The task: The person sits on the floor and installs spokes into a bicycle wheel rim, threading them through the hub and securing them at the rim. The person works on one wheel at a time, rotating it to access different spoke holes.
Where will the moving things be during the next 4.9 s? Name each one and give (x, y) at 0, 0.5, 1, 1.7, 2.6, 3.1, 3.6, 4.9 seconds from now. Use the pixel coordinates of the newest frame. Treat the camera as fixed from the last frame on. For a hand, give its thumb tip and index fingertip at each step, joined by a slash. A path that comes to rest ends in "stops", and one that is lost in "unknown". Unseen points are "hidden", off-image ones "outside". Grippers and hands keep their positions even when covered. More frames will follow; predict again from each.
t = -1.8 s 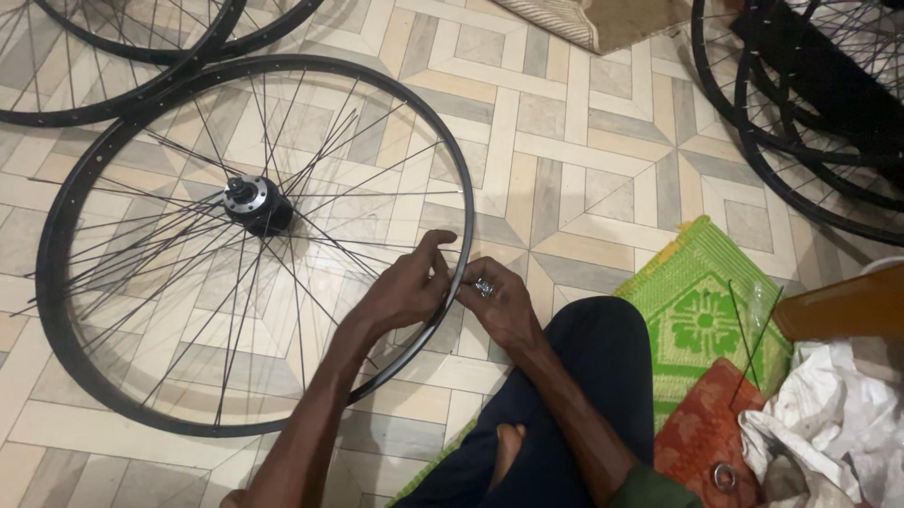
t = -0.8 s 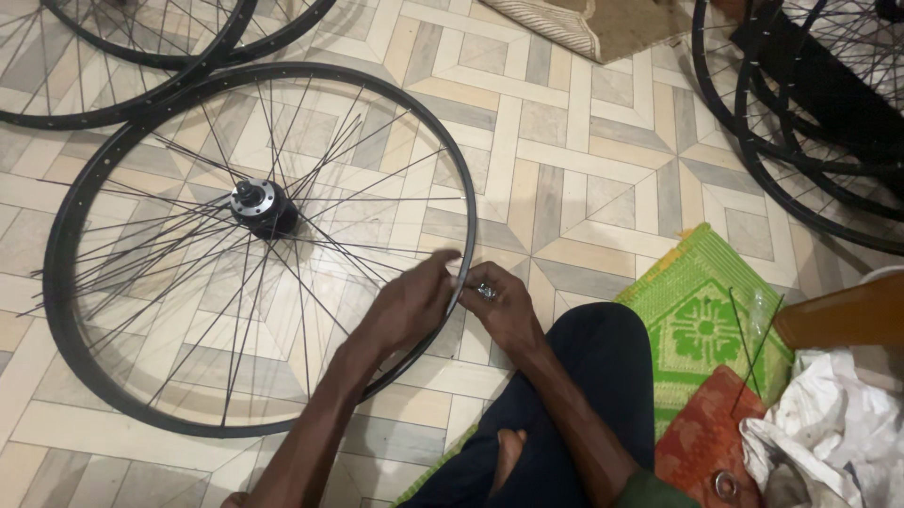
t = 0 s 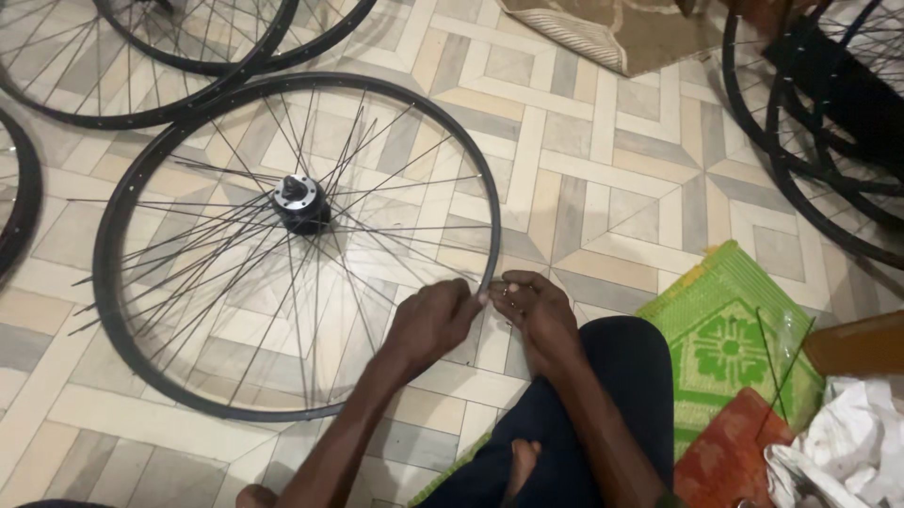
handful of silver spoke nipples: (510, 289) (513, 298) (517, 306) (518, 300) (511, 303) (517, 301) (515, 303) (523, 317)
left hand: (479, 302)/(460, 311) (468, 299)/(463, 298) (476, 302)/(474, 301) (482, 296)/(473, 291) (473, 292)/(472, 285) (467, 283)/(470, 269) (479, 286)/(481, 263) (472, 274)/(479, 255)
right hand: (511, 289)/(504, 279) (496, 310)/(494, 302) (499, 307)/(495, 300) (497, 307)/(501, 297) (495, 306)/(490, 299) (492, 300)/(493, 291) (491, 301)/(491, 293) (506, 321)/(515, 320)

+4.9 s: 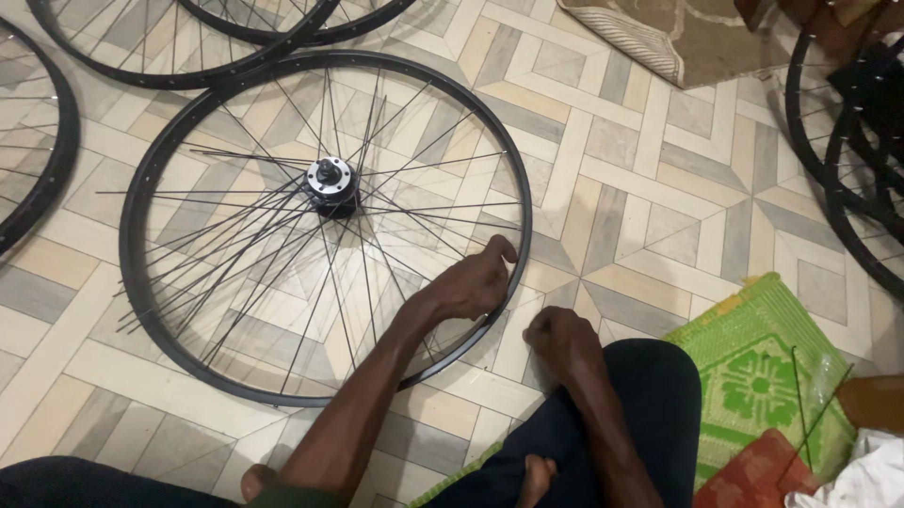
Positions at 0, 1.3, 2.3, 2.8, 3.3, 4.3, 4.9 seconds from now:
handful of silver spoke nipples: (544, 327) hidden hidden hidden (520, 299) (528, 306) (532, 310)
left hand: (499, 278)/(508, 259) (508, 280)/(504, 256) (300, 236)/(314, 203) (308, 230)/(304, 217) (396, 255)/(396, 264) (464, 250)/(426, 235) (506, 273)/(503, 277)
right hand: (526, 329)/(535, 329) (515, 295)/(515, 288) (508, 297)/(505, 298) (512, 297)/(507, 294) (517, 299)/(512, 286) (520, 280)/(513, 278) (520, 286)/(513, 278)

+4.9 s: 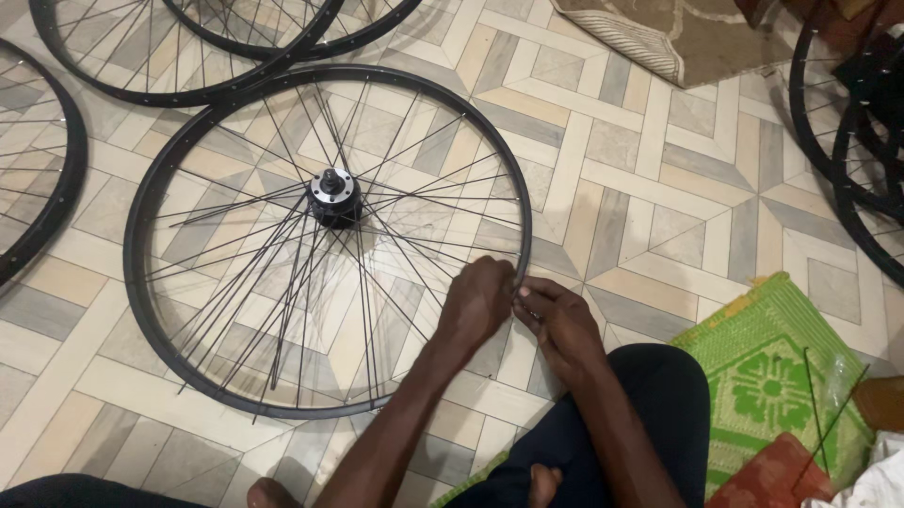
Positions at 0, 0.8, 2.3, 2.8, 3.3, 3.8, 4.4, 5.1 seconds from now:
handful of silver spoke nipples: (537, 316) (544, 295) (537, 299) stops
left hand: (509, 280)/(507, 283) (510, 284)/(490, 281) (495, 276)/(498, 275) (503, 278)/(498, 271) (439, 267)/(402, 246) (467, 308)/(454, 317) (450, 295)/(426, 281) (505, 276)/(505, 261)

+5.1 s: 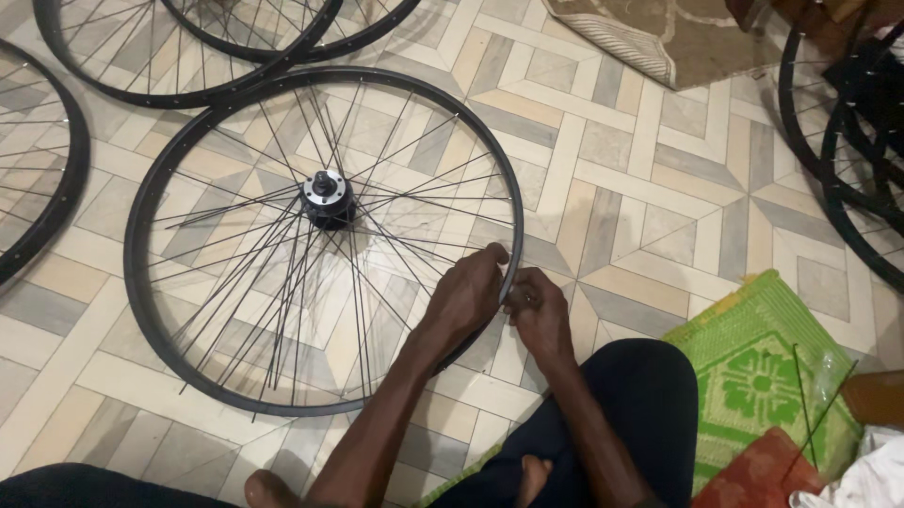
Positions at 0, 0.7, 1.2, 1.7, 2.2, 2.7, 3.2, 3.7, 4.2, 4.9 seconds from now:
left hand: (498, 273)/(498, 258) (475, 288)/(458, 295) (479, 280)/(465, 280) (480, 275)/(468, 277) (479, 265)/(468, 268) stops
right hand: (511, 292)/(508, 281) (522, 287)/(521, 272) (518, 288)/(522, 288) (515, 298)/(518, 298) (523, 298)/(524, 301) (511, 309)/(513, 299) (511, 313)/(514, 304) (510, 311)/(514, 299) (508, 309)/(508, 305) (507, 310)/(506, 302)

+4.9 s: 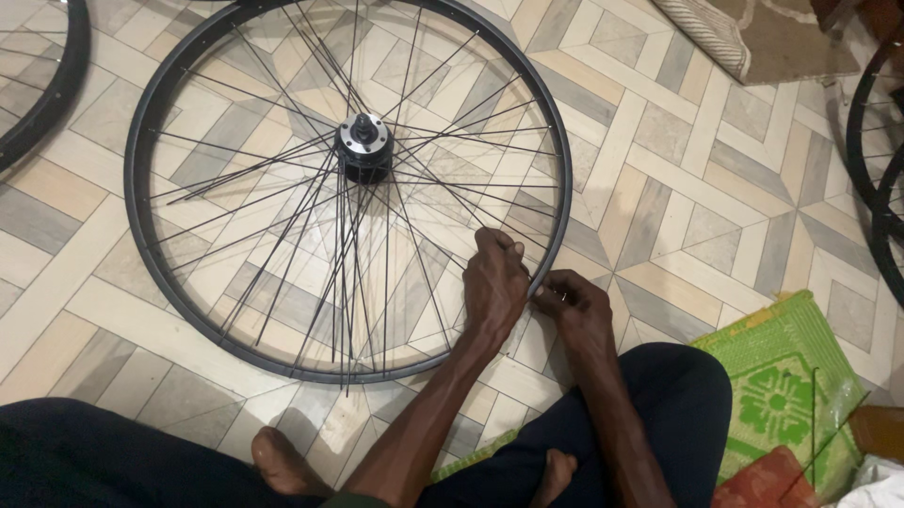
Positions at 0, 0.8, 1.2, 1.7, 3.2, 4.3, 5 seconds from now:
black bicycle wheel with silver hub flange: (352, 181) (350, 180) (351, 182) (351, 186) (374, 187) stops
left hand: (518, 242)/(507, 245) (516, 241)/(502, 243) (517, 240)/(501, 241) (514, 238)/(494, 233) (380, 194)/(350, 178) (398, 194)/(392, 194) (291, 188)/(289, 150)
right hand: (537, 294)/(536, 285) (542, 291)/(539, 283) (537, 291)/(535, 282) (536, 291)/(538, 277) (550, 278)/(547, 265) (553, 272)/(553, 259) (554, 272)/(554, 259)

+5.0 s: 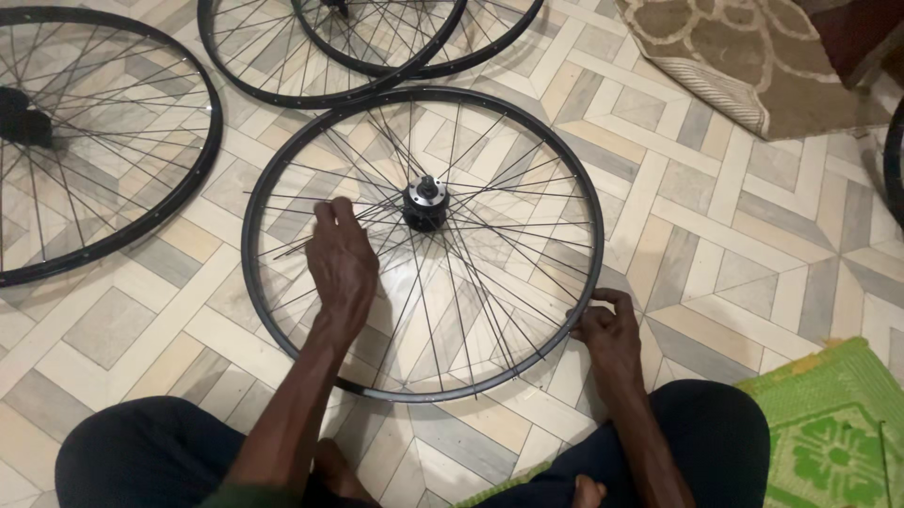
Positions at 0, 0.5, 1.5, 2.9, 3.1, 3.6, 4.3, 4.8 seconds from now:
left hand: (358, 240)/(358, 210) (402, 226)/(408, 209) (415, 235)/(434, 249) (530, 283)/(503, 267) (546, 305)/(539, 299) (561, 291)/(540, 296) (550, 289)/(541, 292) (551, 287)/(541, 292)
right hand: (585, 315)/(586, 303) (585, 316)/(584, 304) (583, 314)/(587, 300) (583, 310)/(575, 312) (582, 309)/(576, 311) (579, 311)/(575, 311) (580, 324)/(580, 315) (576, 329)/(580, 322)

